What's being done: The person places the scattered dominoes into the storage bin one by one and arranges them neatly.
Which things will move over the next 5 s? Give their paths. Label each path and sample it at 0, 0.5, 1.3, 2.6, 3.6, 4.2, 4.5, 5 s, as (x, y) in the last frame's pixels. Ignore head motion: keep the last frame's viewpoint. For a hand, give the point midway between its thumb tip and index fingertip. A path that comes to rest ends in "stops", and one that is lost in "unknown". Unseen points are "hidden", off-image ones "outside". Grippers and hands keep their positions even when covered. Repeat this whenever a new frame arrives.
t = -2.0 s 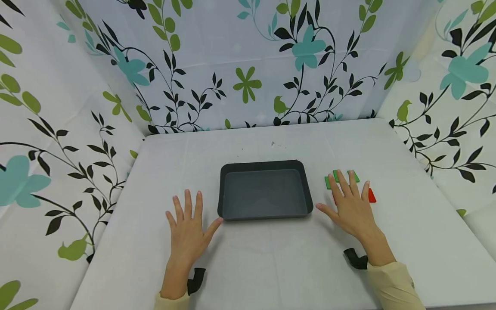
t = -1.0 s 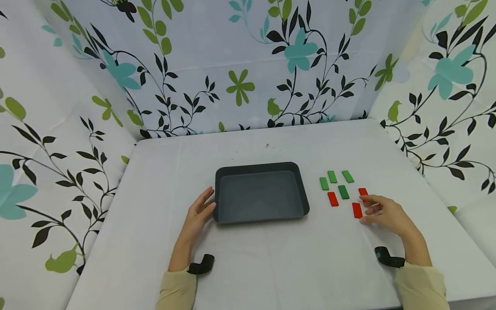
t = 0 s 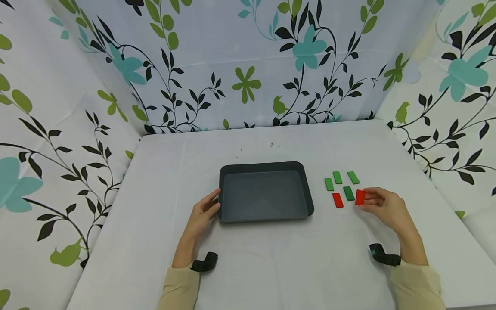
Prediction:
red domino: (360, 197) (327, 177) (255, 174) (226, 196) stops
right hand: (356, 199) (324, 177) (253, 175) (223, 196) (352, 180) (365, 194) (364, 196) (365, 191)

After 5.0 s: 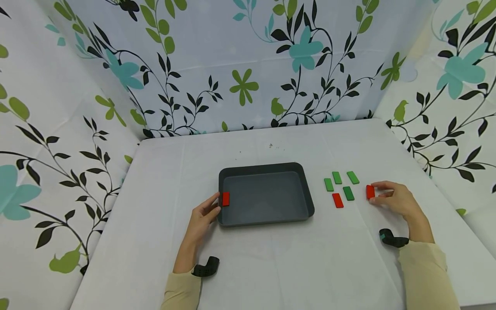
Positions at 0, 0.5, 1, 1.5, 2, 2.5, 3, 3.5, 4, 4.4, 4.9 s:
red domino: (370, 192) (365, 181) (347, 170) (314, 164) (270, 171) (241, 183) (234, 194) (232, 198) stops
right hand: (365, 191) (360, 180) (343, 168) (310, 164) (266, 171) (237, 184) (230, 194) (229, 198) (230, 196) (273, 178) (340, 184)

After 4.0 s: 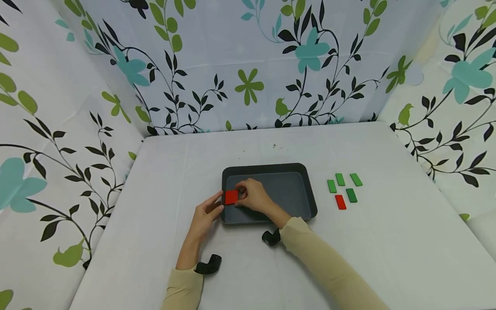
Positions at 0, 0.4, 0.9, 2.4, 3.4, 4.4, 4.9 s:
dark green domino: (351, 195) (351, 195) (351, 195) (338, 177) (260, 178) (242, 195) (241, 196)
right hand: (233, 195) (277, 178) (344, 186) (333, 178) (256, 179) (239, 194) (238, 196)

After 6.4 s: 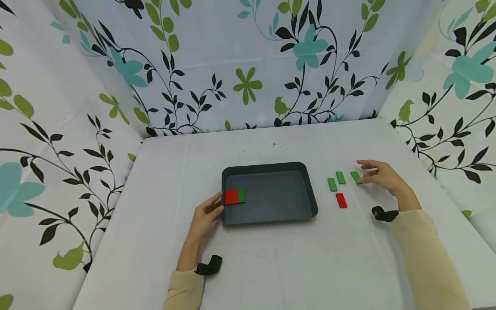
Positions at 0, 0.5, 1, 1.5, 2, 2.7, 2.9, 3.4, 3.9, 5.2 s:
light green domino: (357, 177) (357, 177) (357, 175) (357, 165) (329, 160) (263, 180) (254, 185) (247, 193) stops
right hand: (352, 171) (352, 177) (353, 175) (352, 165) (325, 160) (261, 180) (251, 186) (244, 193) (244, 196) (338, 196)

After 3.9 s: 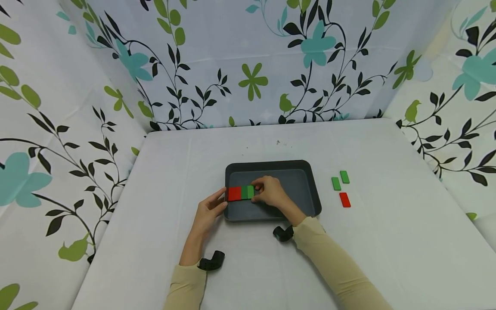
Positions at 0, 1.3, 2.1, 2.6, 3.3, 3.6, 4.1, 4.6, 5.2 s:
red domino: (345, 200) (345, 200) (346, 198) (342, 178) (298, 172) (277, 177) (261, 186) (258, 191) (257, 192)
right hand: (248, 193) (343, 195) (341, 198) (337, 177) (293, 172) (273, 177) (257, 187) (255, 191) (254, 192)

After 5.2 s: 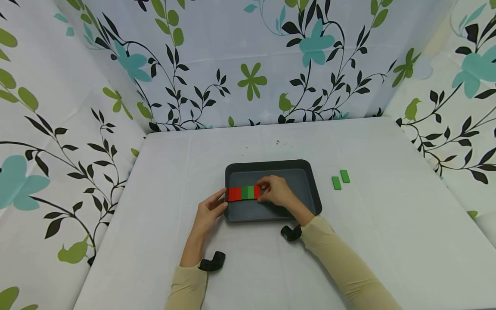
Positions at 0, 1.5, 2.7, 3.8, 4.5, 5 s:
light green domino: (345, 176) (345, 176) (342, 164) (270, 182) (263, 192) (264, 192)
right hand: (254, 192) (339, 175) (336, 164) (266, 182) (260, 193) (261, 188)

